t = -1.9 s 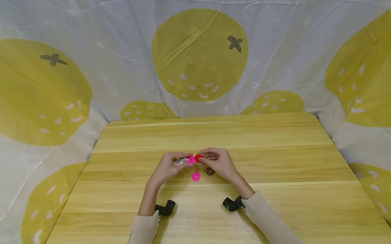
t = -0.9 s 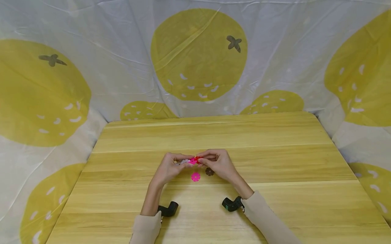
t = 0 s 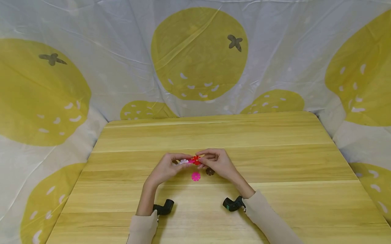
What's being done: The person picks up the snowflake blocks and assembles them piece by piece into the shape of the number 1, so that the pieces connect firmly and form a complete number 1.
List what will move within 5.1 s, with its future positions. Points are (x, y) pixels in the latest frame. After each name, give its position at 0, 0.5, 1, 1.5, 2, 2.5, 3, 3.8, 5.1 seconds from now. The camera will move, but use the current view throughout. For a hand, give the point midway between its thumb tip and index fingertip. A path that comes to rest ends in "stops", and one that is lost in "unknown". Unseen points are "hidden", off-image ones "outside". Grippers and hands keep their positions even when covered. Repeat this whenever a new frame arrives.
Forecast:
purple snowflake block: hidden hidden hidden (208, 154) (209, 154) (211, 156) (207, 154) (202, 156) (200, 157)
left hand: (188, 163) (191, 161) (192, 158) (190, 155) (190, 158) (190, 158) (191, 159) stops
right hand: (193, 158) (194, 156) (195, 155) (204, 152) (207, 155) (207, 156) (202, 155) (198, 155) (197, 156)

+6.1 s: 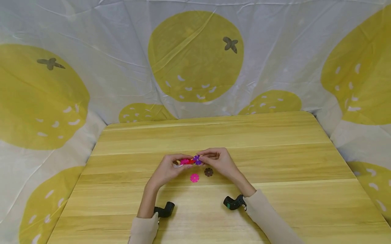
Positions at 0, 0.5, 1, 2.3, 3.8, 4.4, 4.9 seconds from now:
yellow, white and pink snowflake block chain: (181, 163) (181, 163) (181, 163) (155, 171) hidden (154, 174) (154, 174)
brown snowflake block: (208, 172) (208, 172) (208, 172) (208, 172) (201, 159) (200, 160) (198, 161)
right hand: (195, 157) (195, 156) (195, 156) (203, 173) (198, 158) (196, 159) (195, 160)

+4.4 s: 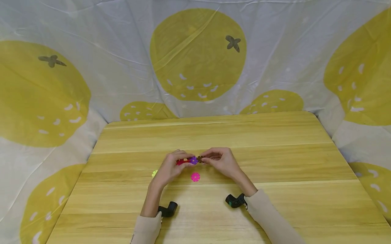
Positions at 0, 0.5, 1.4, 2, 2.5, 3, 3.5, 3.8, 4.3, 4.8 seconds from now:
red snowflake block: (187, 161) (186, 161) (186, 161) (181, 160) stops
purple snowflake block: (194, 161) (194, 161) (192, 160) (189, 160) stops
brown snowflake block: (201, 159) (199, 160) (197, 159) (194, 157) (192, 157) (191, 158) (192, 159) stops
pink snowflake block: (195, 177) (195, 177) (195, 177) (195, 177) (195, 177) (196, 178) (200, 171) (204, 157) stops
right hand: (198, 159) (196, 160) (196, 158) (196, 158) (192, 176) (192, 179) (196, 169) (200, 156) stops

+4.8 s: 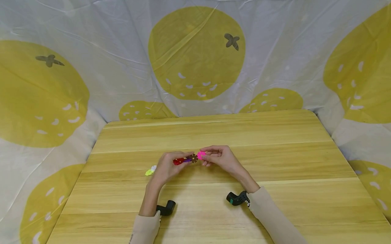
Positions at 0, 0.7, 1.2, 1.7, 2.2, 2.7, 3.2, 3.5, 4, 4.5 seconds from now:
yellow, white and pink snowflake block chain: (152, 169) (154, 169) (153, 169) (154, 168) (155, 168) (155, 168) (160, 179) (163, 185) (183, 178) (186, 176)
red snowflake block: (180, 161) (180, 161) (180, 161) (180, 161) (180, 161) (180, 160) (183, 160) (184, 159) (189, 157) (184, 152)
purple snowflake block: (187, 160) (188, 160) (187, 160) (188, 158) (188, 158) (187, 158) (190, 158) (191, 157) (191, 150) (183, 145)
brown snowflake block: (194, 158) (194, 158) (194, 157) (194, 156) (194, 156) (194, 156) (195, 154) (197, 153) (192, 144) (182, 139)
pink snowflake block: (202, 155) (202, 156) (201, 156) (201, 155) (201, 156) (200, 156) (202, 152) (202, 150) (195, 139) (183, 133)
left hand: (188, 159) (189, 160) (188, 158) (189, 157) (189, 157) (189, 158) (188, 158) (188, 158) (187, 151) (179, 145)
right hand: (198, 155) (198, 156) (197, 154) (197, 154) (197, 154) (196, 154) (198, 151) (198, 149) (193, 156) (186, 167)

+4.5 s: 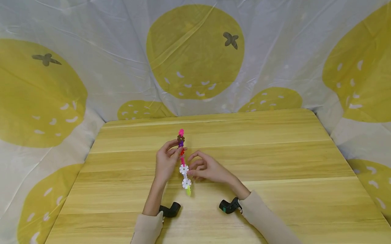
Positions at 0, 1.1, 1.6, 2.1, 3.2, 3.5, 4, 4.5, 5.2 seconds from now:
yellow, white and pink snowflake block chain: (185, 176) (186, 184) (189, 176) (191, 169) (198, 174) stops
red snowflake block: (183, 152) (182, 154) (180, 155) (180, 154) (186, 154) (187, 155) (187, 156) (188, 156) (189, 159)
purple snowflake block: (181, 144) (179, 148) (177, 148) (177, 147) (181, 149) (182, 149) (182, 150) (183, 150) (185, 153)
brown snowflake block: (181, 139) (177, 142) (174, 143) (175, 142) (177, 145) (178, 146) (177, 145) (178, 147) (181, 148)
pink snowflake block: (181, 133) (176, 136) (172, 137) (172, 137) (172, 140) (173, 140) (172, 141) (174, 142) (177, 142)
left hand: (178, 145) (175, 149) (173, 150) (174, 149) (177, 148) (179, 149) (179, 150) (179, 151) (181, 153)
right hand: (185, 167) (180, 181) (185, 174) (186, 165) (187, 163) stops

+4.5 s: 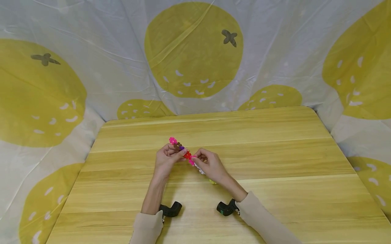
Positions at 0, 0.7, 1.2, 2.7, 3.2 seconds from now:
yellow, white and pink snowflake block chain: (201, 171) (199, 173) (200, 172) (196, 157) (196, 157)
red snowflake block: (188, 155) (188, 157) (191, 155) (197, 141) (197, 141)
purple snowflake block: (183, 149) (184, 151) (189, 148) (197, 136) (197, 136)
brown snowflake block: (178, 146) (180, 147) (186, 143) (197, 132) (198, 132)
pink snowflake block: (173, 141) (176, 141) (183, 137) (198, 128) (198, 128)
left hand: (179, 149) (181, 151) (182, 148) (192, 156) (192, 156)
right hand: (188, 160) (188, 161) (189, 160) (195, 145) (195, 145)

